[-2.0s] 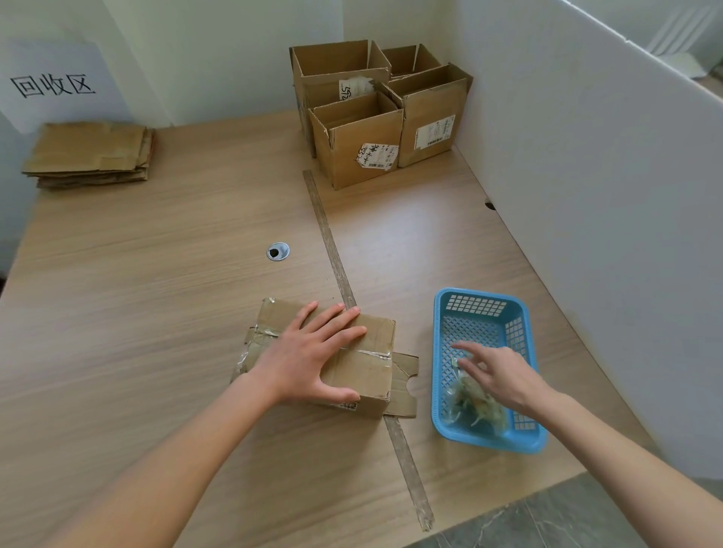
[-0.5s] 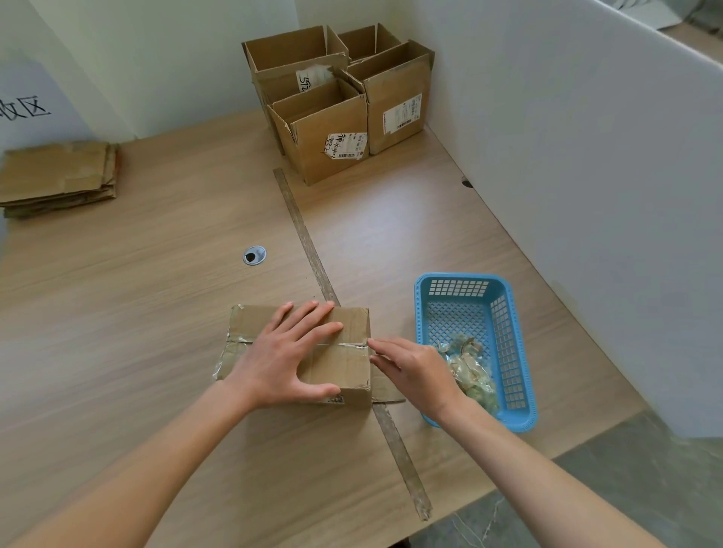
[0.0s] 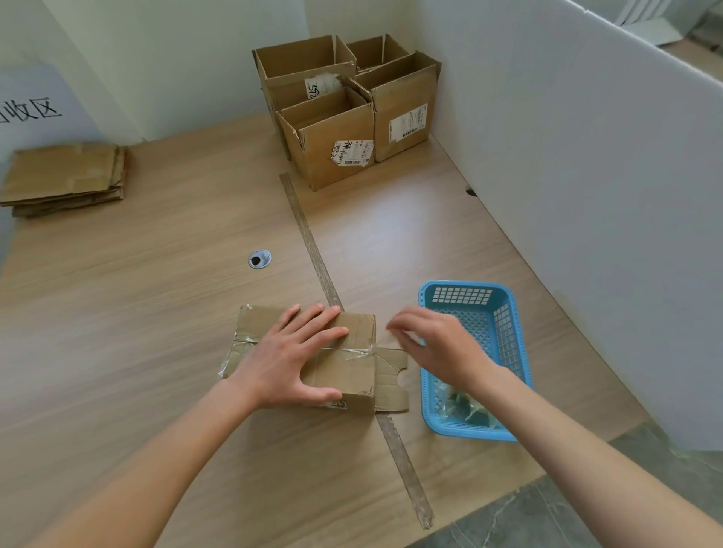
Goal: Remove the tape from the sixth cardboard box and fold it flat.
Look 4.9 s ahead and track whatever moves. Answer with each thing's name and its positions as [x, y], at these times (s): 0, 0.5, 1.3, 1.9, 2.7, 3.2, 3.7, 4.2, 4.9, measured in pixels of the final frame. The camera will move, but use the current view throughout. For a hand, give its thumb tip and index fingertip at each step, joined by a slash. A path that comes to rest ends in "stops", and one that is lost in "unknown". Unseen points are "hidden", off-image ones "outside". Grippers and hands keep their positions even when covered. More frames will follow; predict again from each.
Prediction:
cardboard box with notched flaps: [310, 358] [302, 353] [355, 324] [339, 335] [320, 339] [310, 341] [303, 339] [308, 345] [313, 337]
long strip of clear tape: [357, 351] [348, 352] [394, 259] [381, 273] [451, 287] [376, 303] [355, 301] [371, 313] [373, 301]
left hand: [340, 390]/[345, 324] [316, 379]/[336, 322] [346, 364]/[320, 293] [381, 358]/[344, 287] [325, 368]/[316, 288] [317, 369]/[307, 288] [324, 368]/[301, 283] [339, 383]/[321, 294] [339, 374]/[325, 293]
right hand: [393, 327]/[389, 323] [364, 355]/[363, 350] [408, 257]/[408, 240] [376, 323]/[358, 302] [526, 276]/[525, 257] [450, 290]/[433, 265] [369, 343]/[372, 345] [383, 319]/[388, 316] [384, 299]/[383, 305]

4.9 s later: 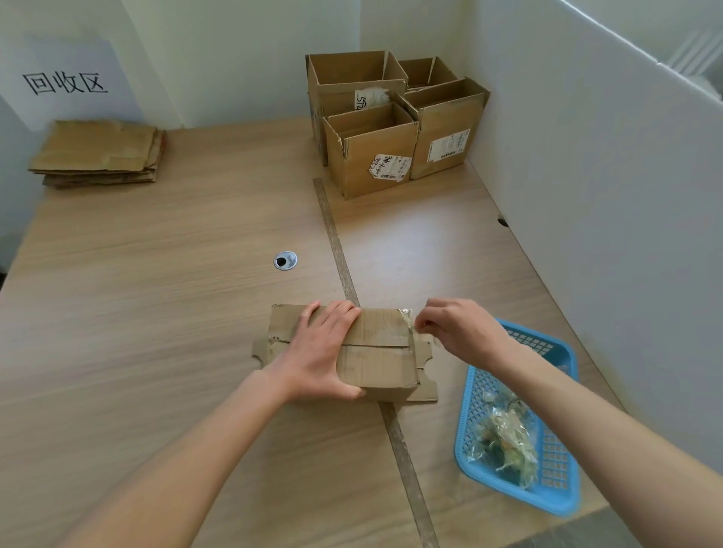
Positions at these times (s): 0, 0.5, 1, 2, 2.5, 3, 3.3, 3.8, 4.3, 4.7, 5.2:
cardboard box with notched flaps: [343, 351] [341, 357] [353, 355] [370, 357] [353, 360] [349, 386] [355, 394] [345, 367] [329, 297] [340, 326] [340, 349]
long strip of clear tape: [410, 322] [422, 306] [490, 352] hidden hidden hidden hidden hidden hidden hidden hidden
left hand: [367, 393]/[359, 307] [356, 399]/[363, 312] [378, 396]/[373, 309] [412, 376]/[388, 306] [352, 322]/[337, 309] [304, 305]/[291, 309] [342, 352]/[311, 329] [303, 348]/[268, 282] [272, 300]/[210, 235] [245, 391]/[277, 344] [318, 371]/[301, 356]
right hand: [420, 322]/[417, 327] [448, 294]/[440, 293] [515, 361]/[511, 358] [409, 386]/[421, 336] [413, 384]/[415, 328] [399, 382]/[404, 402] [381, 417]/[402, 317] [416, 315]/[396, 288] [412, 263]/[394, 235] [433, 353]/[385, 312] [359, 368]/[363, 339]

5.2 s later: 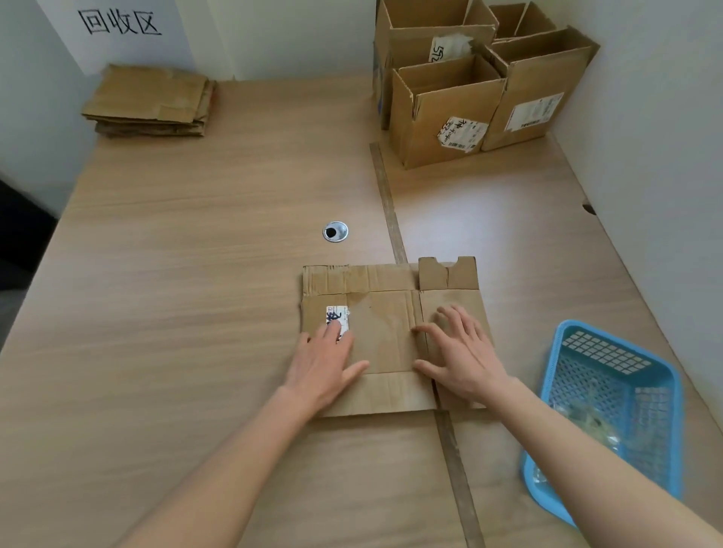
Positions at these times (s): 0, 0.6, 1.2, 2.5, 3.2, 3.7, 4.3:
cardboard box with notched flaps: [393, 337] [393, 338] [392, 336] [288, 320] outside outside outside
left hand: [368, 359]/[349, 339] [381, 349]/[364, 302] [362, 346]/[328, 308] [248, 363]/[196, 277] outside outside outside
right hand: [414, 360]/[418, 329] [404, 334]/[413, 292] [425, 332]/[459, 292] [331, 323]/[357, 261] outside outside outside

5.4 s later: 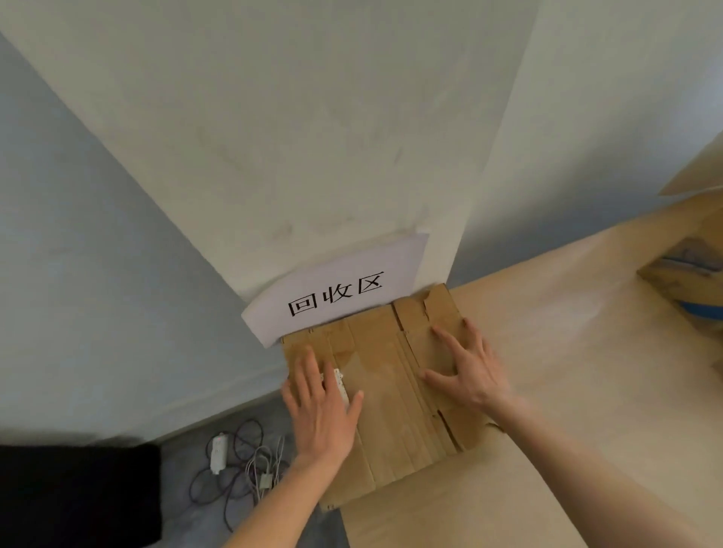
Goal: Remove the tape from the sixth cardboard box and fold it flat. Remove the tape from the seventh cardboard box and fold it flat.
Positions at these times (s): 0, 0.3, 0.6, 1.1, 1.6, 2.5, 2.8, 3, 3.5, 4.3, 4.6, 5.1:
cardboard box with notched flaps: [384, 393] [391, 392] [390, 393] [394, 391] [381, 370] stops
left hand: [358, 387]/[325, 355] [385, 387]/[370, 353] [390, 394]/[371, 357] [388, 398]/[371, 358] [389, 389]/[366, 345] unknown
right hand: [422, 371]/[437, 325] [404, 369]/[404, 330] [404, 372]/[405, 334] [405, 372]/[405, 336] [421, 378]/[429, 333] unknown

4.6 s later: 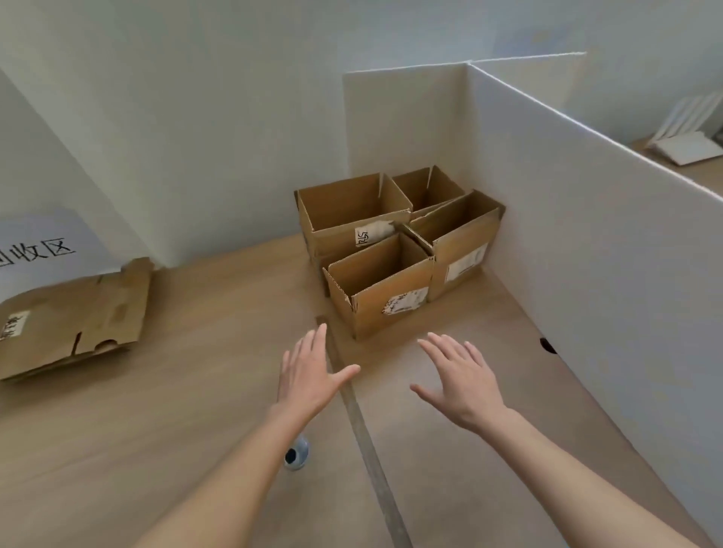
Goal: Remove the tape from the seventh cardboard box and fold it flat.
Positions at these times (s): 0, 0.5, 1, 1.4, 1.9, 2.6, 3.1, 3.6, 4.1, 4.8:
small cardboard box with torn label: [380, 285] [380, 280] [372, 302] [320, 360] outside outside outside outside outside outside
left hand: [360, 361]/[321, 320] [370, 331]/[332, 295] [361, 346]/[317, 308] [273, 384]/[260, 366] outside outside outside outside outside outside
right hand: [410, 380]/[421, 334] [409, 346]/[415, 316] [416, 356]/[422, 318] [357, 418]/[373, 334] outside/[349, 472] outside outside outside outside outside

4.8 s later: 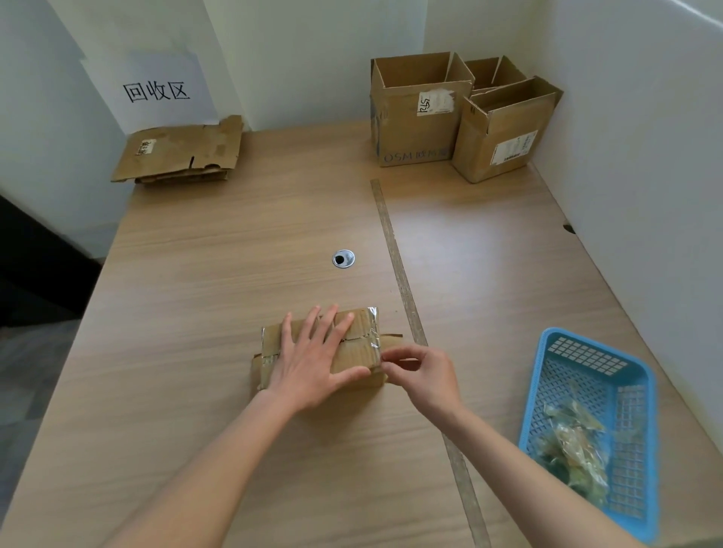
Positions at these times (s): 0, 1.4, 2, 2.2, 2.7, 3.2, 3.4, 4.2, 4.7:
small cardboard box with torn label: [323, 350] [322, 353] [325, 353] [324, 353] [327, 350] [397, 356] stops
small piece of clear tape: [376, 353] [382, 362] [374, 341] [374, 335] [473, 318] [550, 400] [556, 424] hidden hidden
left hand: [366, 365]/[348, 311] [366, 369]/[349, 314] [366, 370]/[351, 314] [366, 370]/[351, 314] [368, 368]/[353, 314] [446, 380]/[429, 322] [449, 379]/[430, 323] [447, 383]/[431, 321] [443, 388]/[432, 322]
right hand: [382, 369]/[381, 358] [393, 368]/[392, 353] [376, 339]/[383, 308] [383, 329]/[380, 327] [457, 316]/[477, 299] [558, 399]/[550, 395] [570, 422]/[553, 413] [463, 383]/[468, 358] [456, 357]/[460, 359]

